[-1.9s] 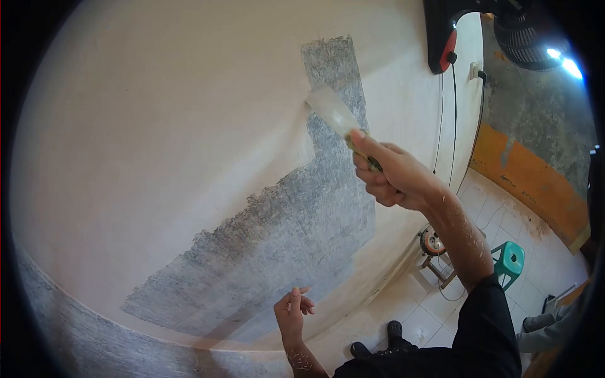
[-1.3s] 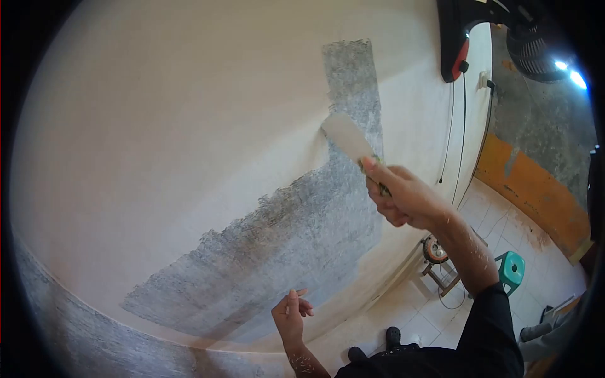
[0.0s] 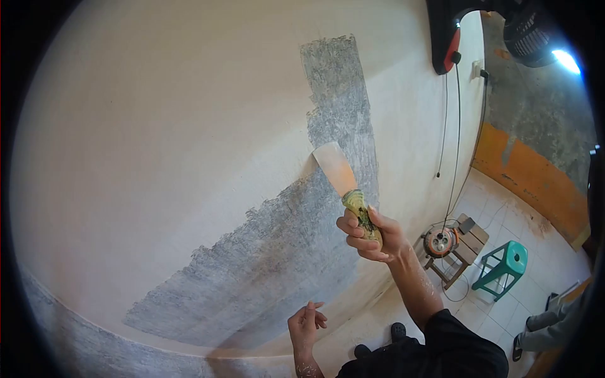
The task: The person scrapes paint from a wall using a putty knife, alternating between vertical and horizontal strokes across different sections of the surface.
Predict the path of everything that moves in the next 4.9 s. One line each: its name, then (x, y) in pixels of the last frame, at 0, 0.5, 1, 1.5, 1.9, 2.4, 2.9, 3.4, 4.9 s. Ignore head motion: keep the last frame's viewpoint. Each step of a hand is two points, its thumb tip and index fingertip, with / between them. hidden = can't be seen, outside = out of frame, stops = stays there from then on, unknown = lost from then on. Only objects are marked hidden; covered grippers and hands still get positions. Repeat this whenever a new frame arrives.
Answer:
putty knife with yellow-green handle: (349, 191) (347, 142) (355, 152) (341, 186) (342, 174) (362, 171) (359, 173) (343, 136) (352, 157)
left hand: (311, 302)/(321, 305) (304, 300)/(315, 300) (308, 294)/(317, 293) (376, 225)/(333, 202) (366, 199)/(341, 180) (370, 180)/(349, 169) (365, 181)/(342, 173) (361, 155)/(334, 145) (372, 166)/(357, 181)
right hand: (373, 200)/(355, 221) (370, 148)/(366, 189) (374, 151)/(371, 192) (354, 189)/(327, 220) (394, 175)/(388, 177) (398, 183)/(396, 185) stops

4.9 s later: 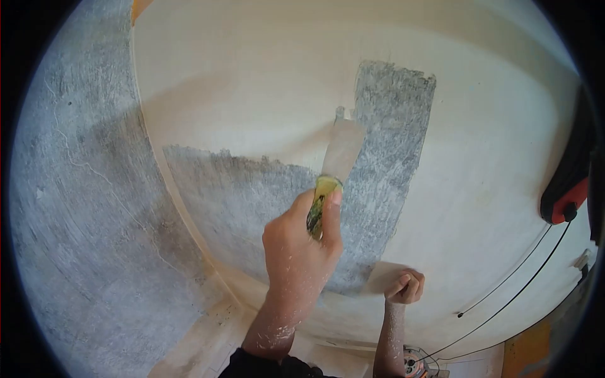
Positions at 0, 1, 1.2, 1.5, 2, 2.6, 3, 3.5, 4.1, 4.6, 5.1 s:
putty knife with yellow-green handle: (331, 177) (329, 167) (326, 170) (325, 173) (323, 117) (325, 153) (330, 175) (327, 169) (329, 155) (333, 145) (326, 150)
left hand: (334, 197)/(322, 201) (333, 186)/(324, 195) (330, 180)/(318, 194) (326, 186)/(320, 202) (327, 149)/(317, 177) (330, 181)/(318, 197) (333, 179)/(323, 192) (334, 181)/(321, 203) (334, 173)/(321, 198) (341, 170)/(328, 192) (329, 166)/(318, 199)
right hand: (408, 274)/(403, 276) (401, 273)/(401, 274) (395, 275)/(402, 270) (386, 270)/(399, 257) (384, 269)/(394, 250) stops

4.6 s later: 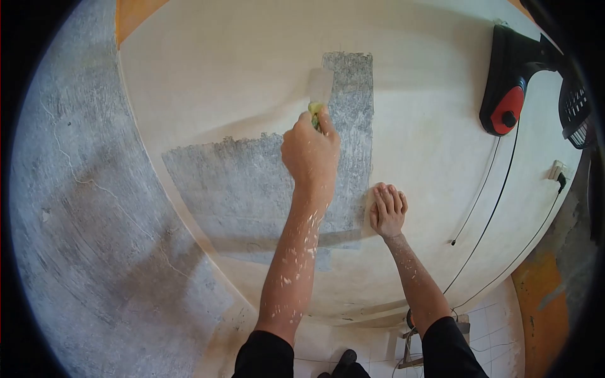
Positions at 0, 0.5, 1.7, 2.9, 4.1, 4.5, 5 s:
putty knife with yellow-green handle: (317, 103) (313, 106) (307, 90) (298, 125) (318, 101) (314, 98) (315, 69)
left hand: (325, 115)/(319, 134) (318, 114)/(314, 138) (310, 94)/(304, 122) (302, 135)/(293, 135) (322, 111)/(310, 105) (318, 97)/(306, 91) (319, 89)/(311, 80)
right hand: (375, 206)/(376, 189) (375, 203)/(375, 186) (372, 204)/(376, 187) (371, 220)/(381, 197) (395, 211)/(417, 194) stops

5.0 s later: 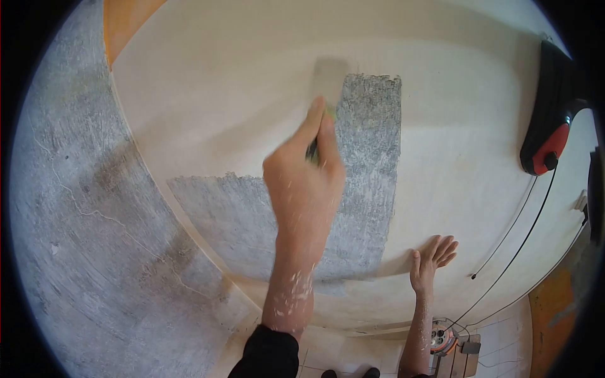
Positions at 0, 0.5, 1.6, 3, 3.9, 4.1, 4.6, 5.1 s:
putty knife with yellow-green handle: (323, 106) (331, 131) (331, 138) (311, 228) (310, 217) (314, 217) (309, 214) (315, 233)
left hand: (329, 137)/(318, 121) (335, 151)/(323, 137) (334, 141)/(319, 130) (309, 242)/(304, 225) (308, 232)/(303, 218) (316, 234)/(310, 220) (311, 226)/(305, 214) (314, 237)/(307, 224)
right hand: (416, 252)/(440, 235) (414, 254)/(437, 234) (409, 260)/(431, 236) (407, 263)/(430, 246) (404, 267)/(426, 251) unknown

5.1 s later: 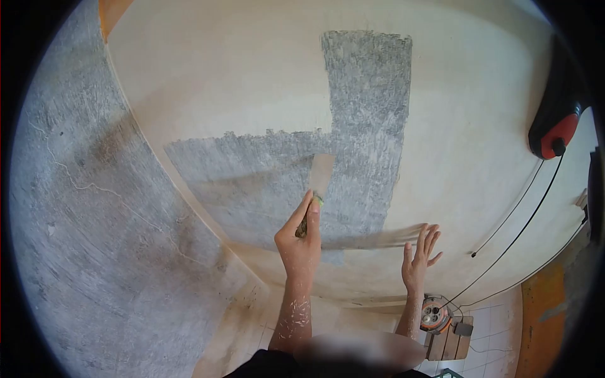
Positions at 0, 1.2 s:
putty knife with yellow-green handle: (317, 194) (300, 164)
left hand: (315, 198)/(309, 184) (301, 178)/(296, 166)

